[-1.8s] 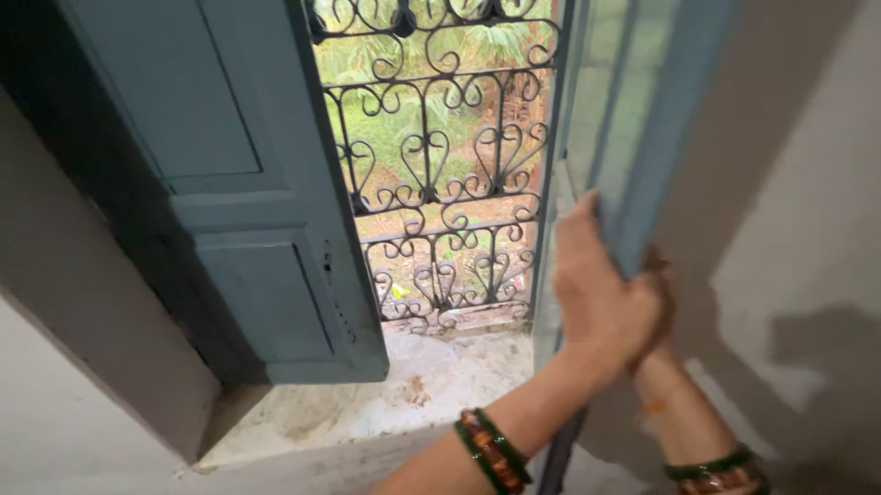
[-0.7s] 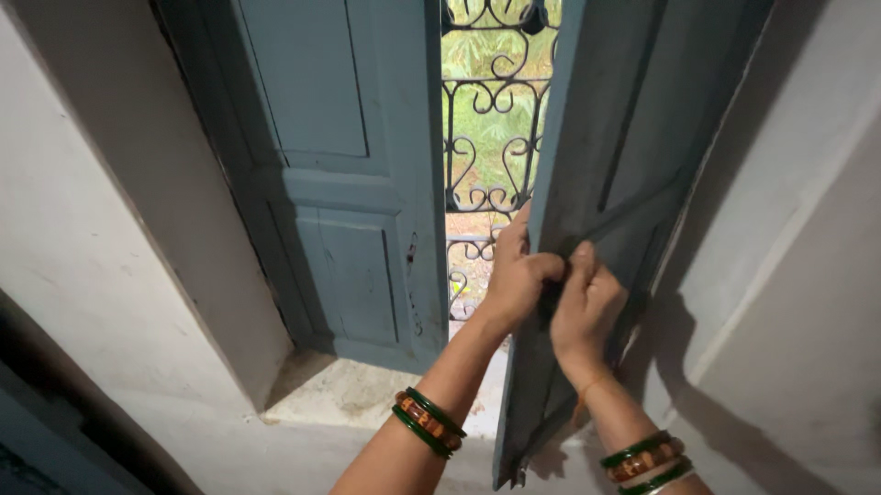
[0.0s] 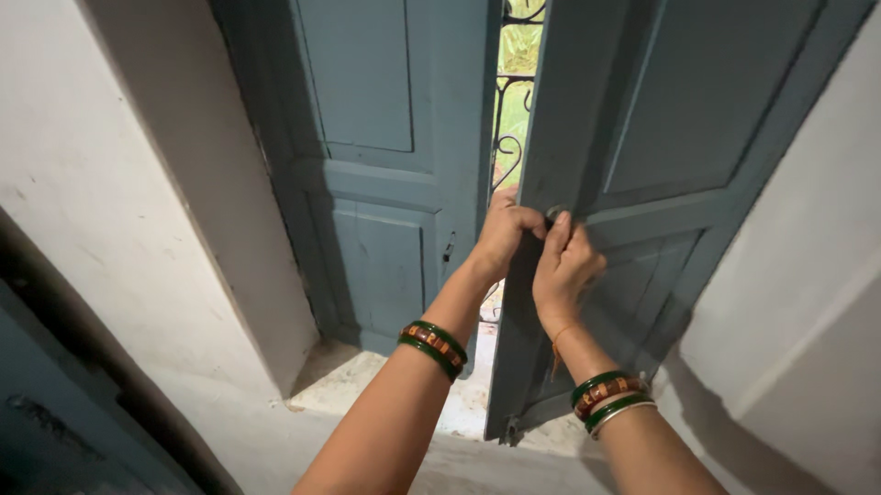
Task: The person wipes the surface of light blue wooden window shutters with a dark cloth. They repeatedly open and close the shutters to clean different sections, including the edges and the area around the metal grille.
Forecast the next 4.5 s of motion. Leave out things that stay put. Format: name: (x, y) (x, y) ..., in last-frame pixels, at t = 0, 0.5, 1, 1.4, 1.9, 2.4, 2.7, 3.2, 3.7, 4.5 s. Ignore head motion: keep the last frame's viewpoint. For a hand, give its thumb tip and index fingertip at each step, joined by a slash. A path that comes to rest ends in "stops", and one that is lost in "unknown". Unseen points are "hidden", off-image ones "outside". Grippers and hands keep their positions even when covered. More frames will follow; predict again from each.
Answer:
light blue wooden shutter with knob: (654, 199) (631, 191) (646, 194) (635, 190) (606, 170) (600, 171) (576, 168) (573, 167) (588, 189) (633, 207)
left hand: (542, 227)/(544, 207) (530, 216)/(537, 196) (528, 213)/(528, 202) (530, 212)/(536, 195) (447, 221)/(456, 209) (461, 182)/(462, 164) (513, 175)/(484, 130) (498, 203)/(476, 151) (503, 196)/(476, 147) (583, 203)/(571, 196)
right hand: (563, 214)/(556, 230) (546, 204)/(544, 227) (542, 203)/(543, 223) (541, 202)/(543, 219) (536, 188)/(536, 208) (536, 186)/(538, 211) (539, 192)/(542, 208) (533, 189)/(539, 214) (533, 191)/(532, 219) (588, 222)/(582, 232)

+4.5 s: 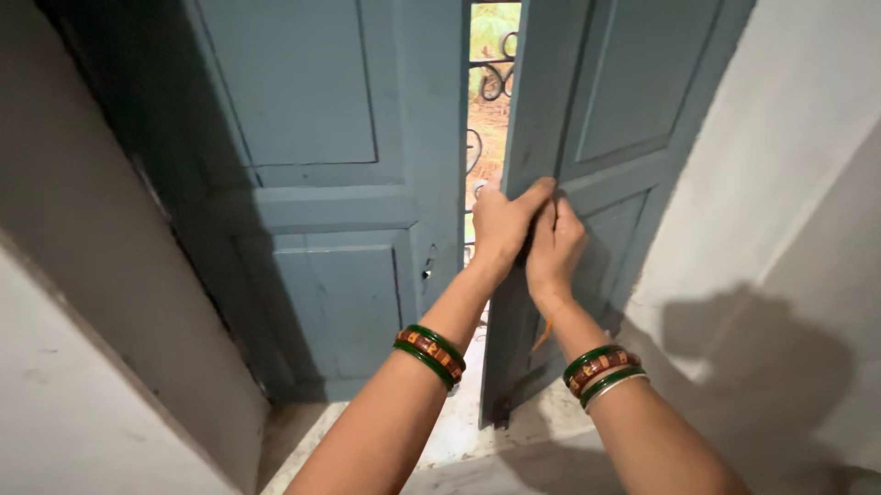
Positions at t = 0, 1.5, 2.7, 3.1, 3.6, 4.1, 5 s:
light blue wooden shutter with knob: (606, 172) (791, 174) (795, 209) (827, 206) (753, 173) stops
light blue wooden shutter without knob: (310, 190) (310, 190) (310, 190) (310, 190) (312, 204) (330, 196) (325, 202)
left hand: (549, 179)/(527, 175) outside/(809, 236) outside outside (514, 125)/(456, 62) (463, 106)/(427, 41) (472, 102)/(434, 43)
right hand: (550, 196)/(542, 208) (842, 253)/(797, 248) (843, 272)/(809, 258) outside/(855, 290) (843, 225)/(812, 235) (463, 61)/(507, 26) (429, 15)/(454, 8)

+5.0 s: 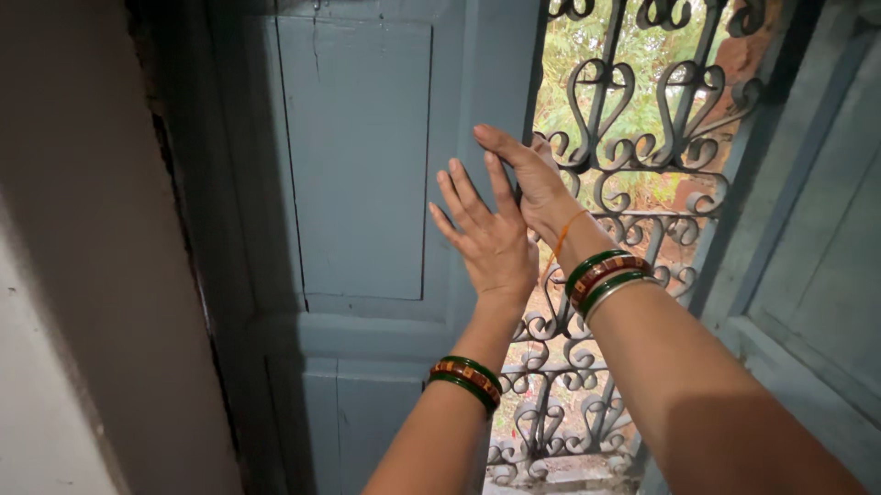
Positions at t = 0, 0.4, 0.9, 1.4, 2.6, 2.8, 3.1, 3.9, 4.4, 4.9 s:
light blue wooden shutter without knob: (361, 296) (369, 303) (365, 307) (370, 304) (360, 309) (362, 300) (360, 314) (360, 345) (351, 399) (341, 392)
left hand: (517, 210)/(486, 154) (530, 210)/(494, 153) (531, 216)/(495, 161) (520, 213)/(515, 166) (507, 239)/(507, 189) (510, 250)/(506, 205) (518, 267)/(503, 224) (525, 320)/(462, 276) (478, 377)/(384, 320) (469, 382)/(376, 331)
right hand: (484, 134)/(506, 134) (490, 128)/(517, 131) (489, 137)/(514, 140) (499, 124)/(523, 125) (492, 168)/(486, 165) (482, 189)/(486, 197) (481, 211)/(483, 220) (442, 247)/(461, 254) (384, 282)/(425, 323) (378, 296)/(399, 317)

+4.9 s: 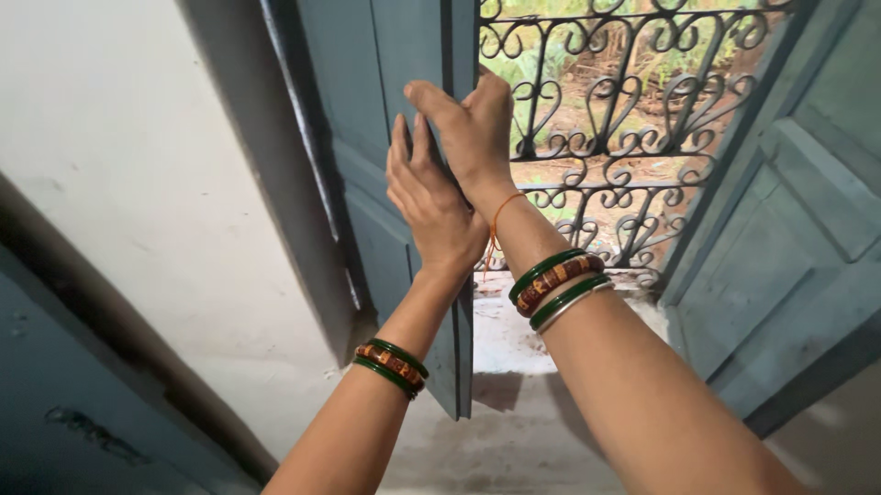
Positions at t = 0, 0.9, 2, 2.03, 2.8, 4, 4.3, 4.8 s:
light blue wooden shutter without knob: (385, 193) (368, 159) (287, 170) (283, 176) (295, 241) (291, 250) stops
left hand: (497, 171)/(413, 121) (470, 184)/(379, 153) (383, 244)/(301, 189) (380, 247)/(299, 189) (361, 261)/(294, 192) (365, 270)/(291, 194) stops
right hand: (413, 86)/(433, 111) (383, 83)/(418, 113) (269, 125)/(304, 123) (266, 125)/(302, 123) (247, 136)/(277, 127) (254, 138)/(281, 126) (256, 137)/(279, 133) (253, 136)/(276, 126)

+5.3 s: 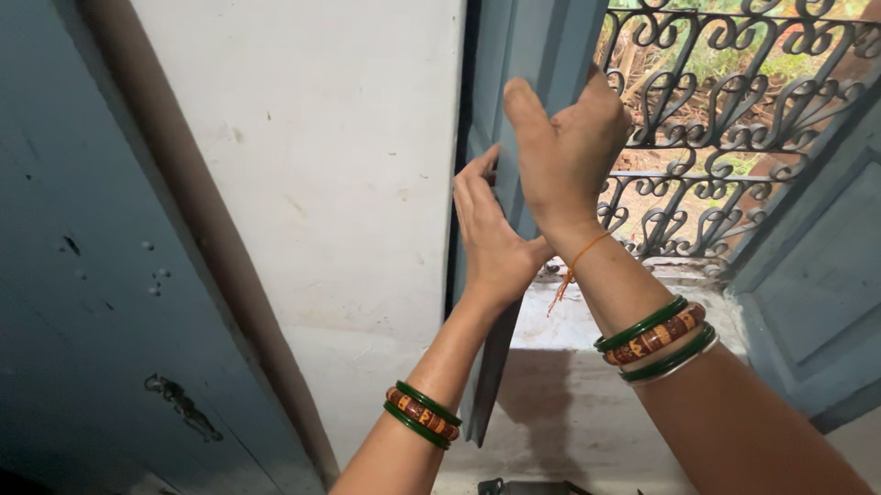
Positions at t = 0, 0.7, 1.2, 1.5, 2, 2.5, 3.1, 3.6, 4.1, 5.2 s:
light blue wooden shutter with knob: (833, 227) (833, 227) (833, 227) (833, 227) (833, 227) (833, 227) (833, 227) (833, 227) (833, 227) outside
light blue wooden shutter without knob: (509, 193) (531, 155) (514, 146) (500, 132) (494, 120) (488, 123) (482, 120) (484, 114) (498, 119) (498, 119)
left hand: (578, 222)/(490, 149) (645, 192)/(559, 138) (672, 154)/(609, 103) (662, 138)/(608, 92) (654, 117)/(616, 75) (653, 110)/(621, 70) (654, 113)/(626, 70) (661, 122)/(628, 81) outside outside
right hand: (520, 83)/(538, 68) (598, 70)/(618, 86) (673, 37)/(672, 42) (664, 30)/(679, 27) (673, 18)/(669, 20) (673, 20)/(673, 19) (675, 17)/(675, 18) (672, 99)/(671, 85) outside outside/(849, 156)

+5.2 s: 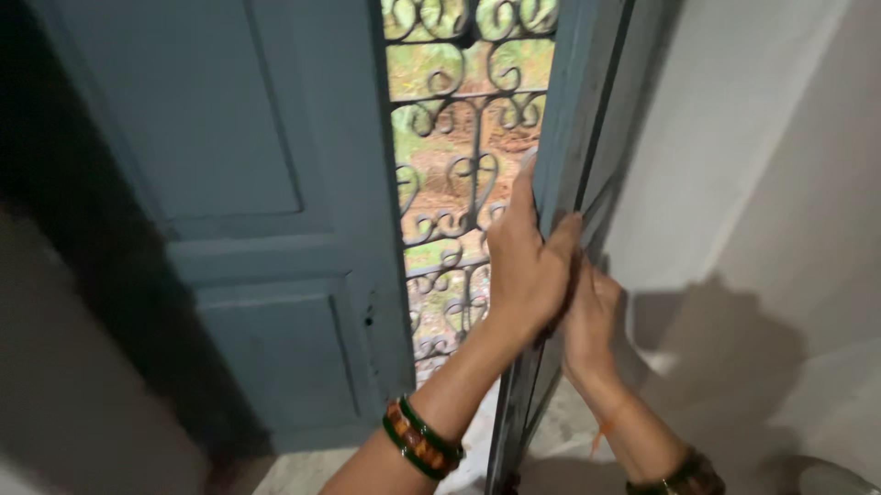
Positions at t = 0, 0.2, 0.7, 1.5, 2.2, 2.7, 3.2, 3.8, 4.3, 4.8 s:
light blue wooden shutter with knob: (578, 199) (561, 204) (546, 188) (501, 188) (491, 203) (485, 204) (487, 198) (496, 203) (498, 214) (510, 215)
left hand: (569, 217)/(541, 156) (536, 204)/(516, 151) (524, 199)/(498, 143) (319, 238)/(315, 254) (333, 250)/(335, 242) (367, 236)/(361, 198) (371, 252)/(375, 224) (376, 261)/(361, 219) (437, 220)/(417, 195) (445, 215)/(437, 219)
right hand: (582, 251)/(551, 259) (549, 246)/(529, 274) (543, 247)/(525, 252) (426, 213)/(426, 237) (417, 216)/(420, 239) (417, 217)/(422, 237) (414, 216)/(417, 237) (419, 218)/(426, 238) (449, 236)/(448, 247) (445, 234)/(445, 252)

